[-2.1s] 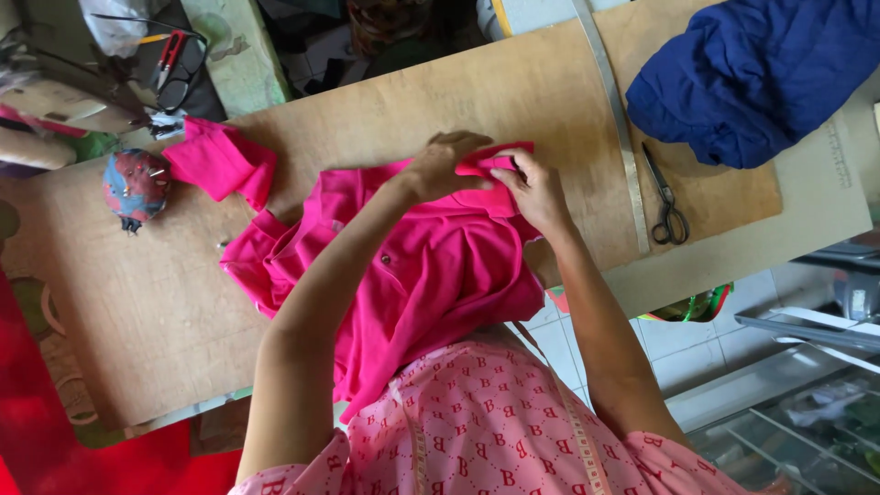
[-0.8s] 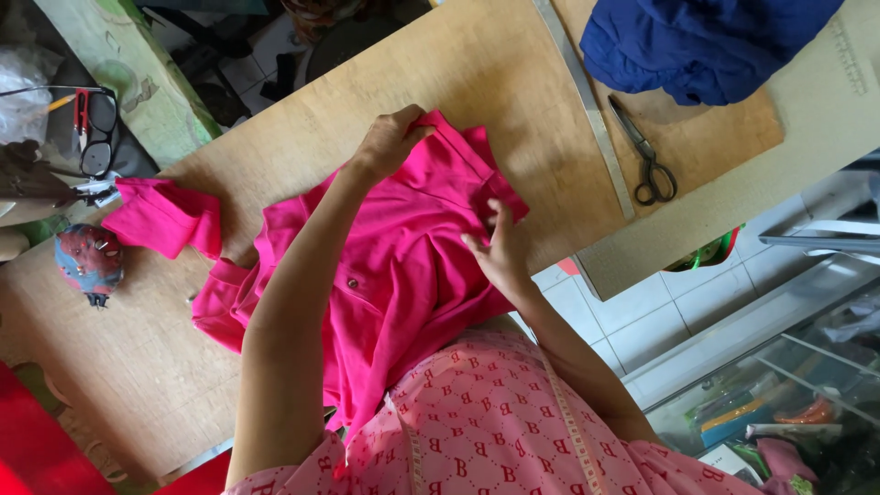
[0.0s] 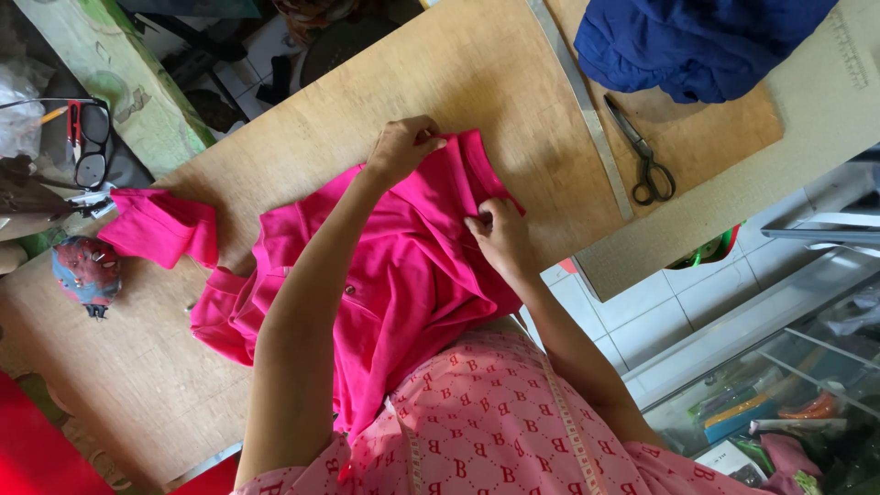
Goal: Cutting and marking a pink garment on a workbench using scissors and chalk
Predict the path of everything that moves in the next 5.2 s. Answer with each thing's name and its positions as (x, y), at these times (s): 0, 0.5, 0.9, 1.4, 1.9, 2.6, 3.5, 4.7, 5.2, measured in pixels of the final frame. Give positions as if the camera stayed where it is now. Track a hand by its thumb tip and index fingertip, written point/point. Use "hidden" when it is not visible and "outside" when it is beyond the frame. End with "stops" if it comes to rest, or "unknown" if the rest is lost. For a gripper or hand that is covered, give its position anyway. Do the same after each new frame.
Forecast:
pink polo shirt: (374, 275) (379, 272) (385, 277) (395, 275) (384, 280) (372, 304) (370, 301) (381, 291) (382, 284)
left hand: (443, 144)/(438, 135) (464, 134)/(463, 123) (467, 142)/(458, 132) (465, 141)/(455, 131) (463, 141)/(453, 132) (385, 213)/(385, 213) (374, 198)/(370, 204) (411, 199)/(434, 180) (413, 208)/(436, 181)
right hand: (468, 220)/(483, 210) (499, 213)/(513, 198) (502, 210)/(511, 200) (502, 205)/(512, 193) (463, 174)/(452, 167) (428, 204)/(420, 166) (427, 205)/(416, 169) (477, 188)/(470, 176) (490, 287)/(495, 280)

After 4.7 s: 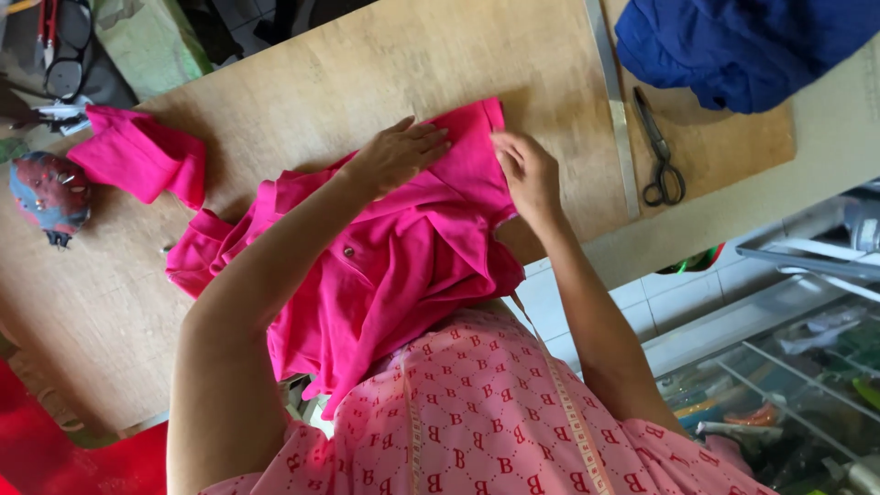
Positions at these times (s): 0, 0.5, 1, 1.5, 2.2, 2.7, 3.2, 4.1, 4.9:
pink polo shirt: (378, 254) (377, 248) (375, 249) (372, 247) (387, 248) (388, 241) (388, 240) (360, 239) (361, 240)
left hand: (420, 163)/(448, 145) (423, 172)/(451, 146) (422, 180)/(452, 150) (422, 179)/(446, 142) (502, 109)/(503, 98) (495, 113)/(497, 98) (497, 113)/(500, 99) (512, 245)/(510, 237) (482, 226)/(490, 216)
right hand: (494, 160)/(489, 146) (489, 265)/(494, 259) (505, 257)/(519, 244) (452, 191)/(463, 148) (530, 192)/(538, 187) (518, 190)/(530, 180) stops

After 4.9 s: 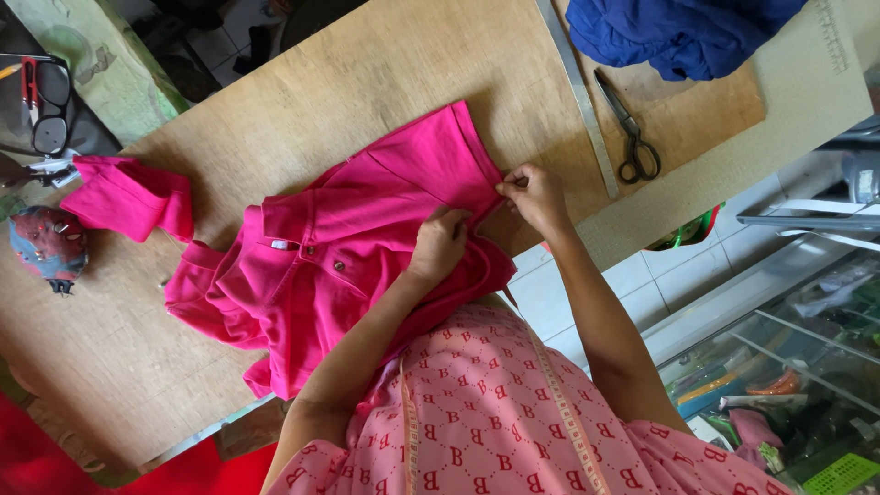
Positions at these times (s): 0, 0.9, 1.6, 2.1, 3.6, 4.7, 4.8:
pink polo shirt: (351, 254) (348, 260) (335, 251) (332, 251) (349, 265) stops
green chalk pencil: (162, 285) (162, 285) (162, 285) (162, 285) (162, 285) (141, 299) (97, 311)
left hand: (465, 226)/(471, 215) (479, 201)/(481, 186) (455, 120)/(447, 111) (457, 111)/(452, 110) (157, 312)/(147, 308) (141, 291)/(127, 294) (71, 320)/(66, 329)
right hand: (498, 186)/(505, 182) (499, 189)/(506, 183) (499, 189)/(507, 184) (496, 191)/(505, 183) (443, 192)/(438, 177) (446, 371)/(460, 347) (455, 380)/(474, 359)

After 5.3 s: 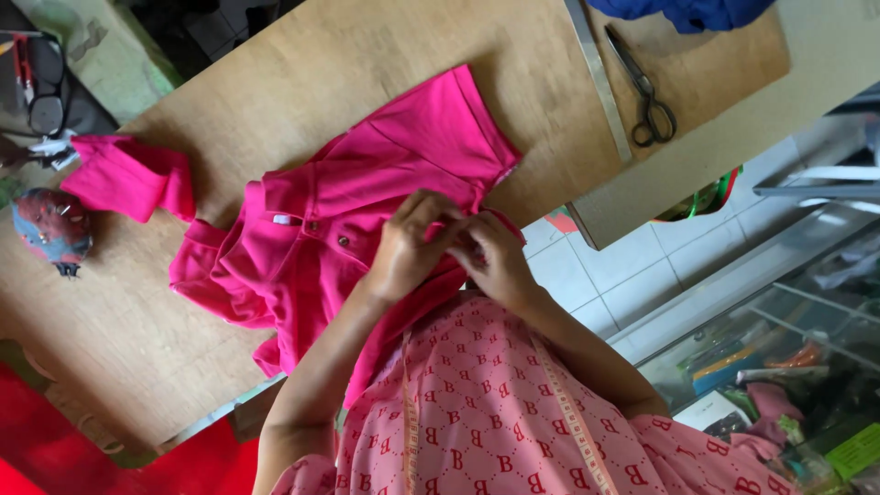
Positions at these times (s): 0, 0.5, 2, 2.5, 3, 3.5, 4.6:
green chalk pencil: (451, 224) (574, 218) (558, 160) (549, 162) (558, 160) (545, 174) (529, 174)
left hand: (465, 224)/(460, 216) (490, 137)/(495, 127) (514, 156)/(513, 147) (508, 166)/(509, 158) (504, 177)/(510, 157) (498, 179)/(508, 156) (484, 197)/(480, 191)
right hand: (446, 247)/(451, 231) (556, 221)/(556, 214) (533, 156)/(537, 151) (527, 154)/(530, 151) (538, 151)/(538, 146) (532, 165)/(527, 155) (512, 169)/(513, 162)

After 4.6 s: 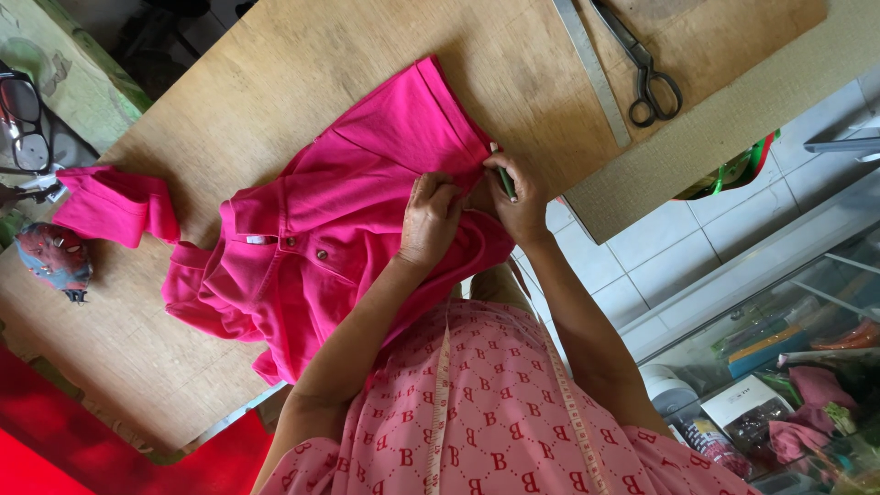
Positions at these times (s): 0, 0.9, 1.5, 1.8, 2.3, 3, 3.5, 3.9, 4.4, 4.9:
pink polo shirt: (337, 245) (336, 244) (336, 246) (337, 247) (336, 246) (336, 245) (330, 249) (318, 255) (322, 254) (327, 254)
green chalk pencil: (502, 175) (503, 185) (498, 197) (495, 198) (492, 206) (492, 205) (522, 181) (479, 108) (470, 86) (461, 55)
left hand: (463, 198)/(457, 192) (465, 194)/(470, 180) (462, 196)/(462, 183) (461, 198)/(459, 185) (459, 200)/(454, 188) (458, 200)/(452, 187) (453, 186)/(448, 179) (393, 163)/(360, 137) (386, 168)/(336, 139) (392, 170)/(344, 143)
right hand: (485, 168)/(484, 162) (482, 176)/(482, 173) (477, 190)/(478, 186) (476, 192)/(477, 188) (473, 200)/(478, 195) (471, 200)/(476, 195) (503, 174)/(491, 167) (445, 128)/(454, 99) (439, 123)/(448, 89) (427, 100)/(441, 58)

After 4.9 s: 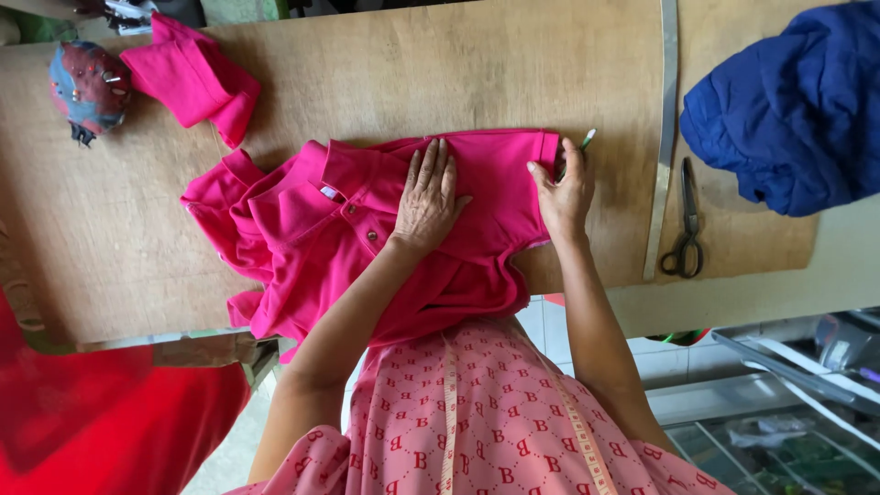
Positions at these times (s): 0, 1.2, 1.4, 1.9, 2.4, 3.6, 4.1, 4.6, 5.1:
pink polo shirt: (374, 237) (378, 242) (377, 242) (387, 244) (394, 245) (384, 245) stops
green chalk pencil: (580, 148) (564, 144) (562, 153) (475, 197) (499, 244) (517, 227) (484, 135) (465, 135) (464, 136)
left hand: (473, 200)/(452, 157) (469, 204)/(453, 158) (469, 203)/(452, 161) (455, 131)/(439, 156) (448, 167)/(434, 150) (440, 155)/(427, 150) stops
right hand: (531, 163)/(564, 140) (526, 168)/(550, 140) (534, 172)/(552, 164) (457, 228)/(461, 217) (472, 268)/(475, 253) (501, 258)/(504, 218) (472, 140)/(468, 133) (449, 139)/(447, 135) (447, 140)/(446, 135)

